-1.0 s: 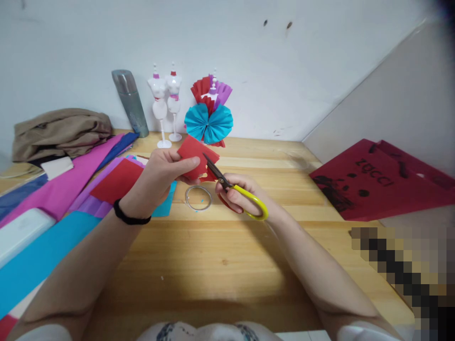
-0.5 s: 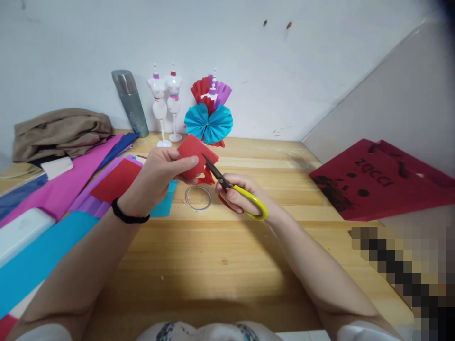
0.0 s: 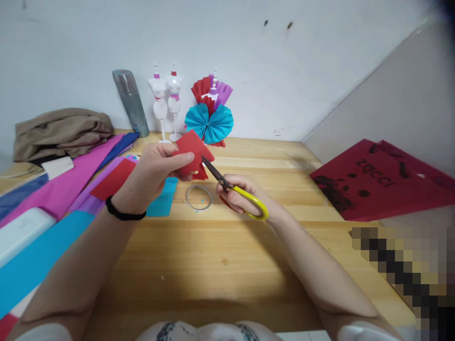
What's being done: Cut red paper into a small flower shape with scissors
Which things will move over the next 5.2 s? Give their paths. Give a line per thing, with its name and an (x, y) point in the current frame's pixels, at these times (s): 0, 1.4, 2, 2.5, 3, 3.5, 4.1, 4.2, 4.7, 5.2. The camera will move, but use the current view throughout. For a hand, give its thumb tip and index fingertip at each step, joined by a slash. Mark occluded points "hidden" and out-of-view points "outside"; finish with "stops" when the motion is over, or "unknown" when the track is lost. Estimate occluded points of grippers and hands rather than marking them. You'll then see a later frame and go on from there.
left hand: (201, 155)/(190, 169) (204, 157)/(197, 170) (204, 159)/(195, 172) (202, 148)/(198, 164) (204, 157)/(195, 167) (205, 159)/(198, 168) (211, 164)/(201, 171) stops
right hand: (223, 195)/(219, 196) (217, 193)/(215, 197) (217, 193)/(214, 198) (217, 189)/(212, 193) (215, 190)/(211, 195) (218, 192)/(211, 195) (220, 190)/(213, 193) stops

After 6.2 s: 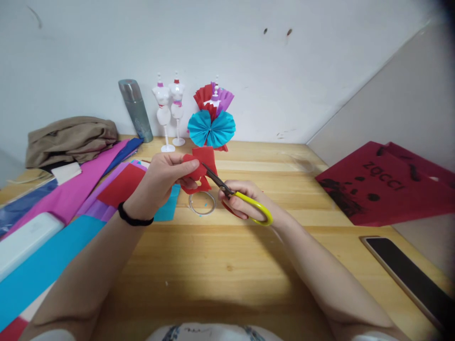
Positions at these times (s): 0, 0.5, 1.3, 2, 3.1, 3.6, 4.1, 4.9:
left hand: (207, 164)/(199, 173) (207, 161)/(195, 173) (207, 154)/(198, 175) (208, 165)/(199, 179) stops

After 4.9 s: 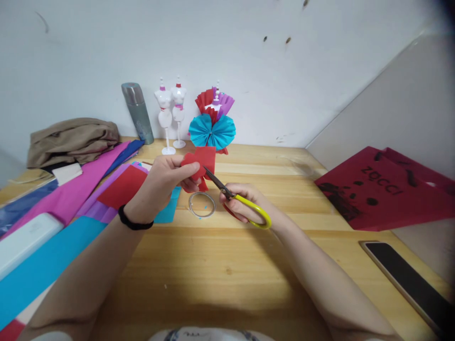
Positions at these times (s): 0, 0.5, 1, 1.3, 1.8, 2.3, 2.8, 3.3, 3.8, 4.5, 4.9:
left hand: (207, 167)/(199, 179) (207, 166)/(199, 178) (216, 174)/(206, 179) (215, 173)/(205, 181) (212, 171)/(205, 180) (219, 173)/(205, 181) (220, 173)/(205, 183) (224, 176)/(207, 186) (224, 179)/(208, 188) (225, 179)/(206, 187) (218, 177)/(205, 186)

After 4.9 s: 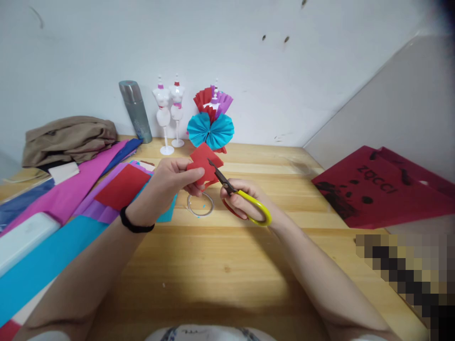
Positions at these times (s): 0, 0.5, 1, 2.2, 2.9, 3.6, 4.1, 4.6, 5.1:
left hand: (216, 176)/(203, 184) (215, 171)/(203, 181) (212, 168)/(203, 181) (223, 175)/(208, 187) (222, 175)/(206, 186) (221, 176)/(206, 185) (214, 174)/(204, 184) stops

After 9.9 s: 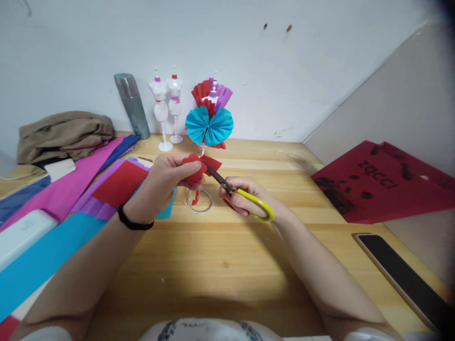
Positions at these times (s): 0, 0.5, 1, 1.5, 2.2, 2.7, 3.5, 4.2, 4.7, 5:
left hand: (210, 166)/(204, 177) (210, 165)/(201, 179) (208, 167)/(201, 179) (208, 170)/(200, 177) (207, 173)/(199, 181) (203, 147)/(197, 177) (207, 166)/(198, 178) (205, 166)/(197, 179) (208, 166)/(199, 178) (209, 168)/(200, 176)

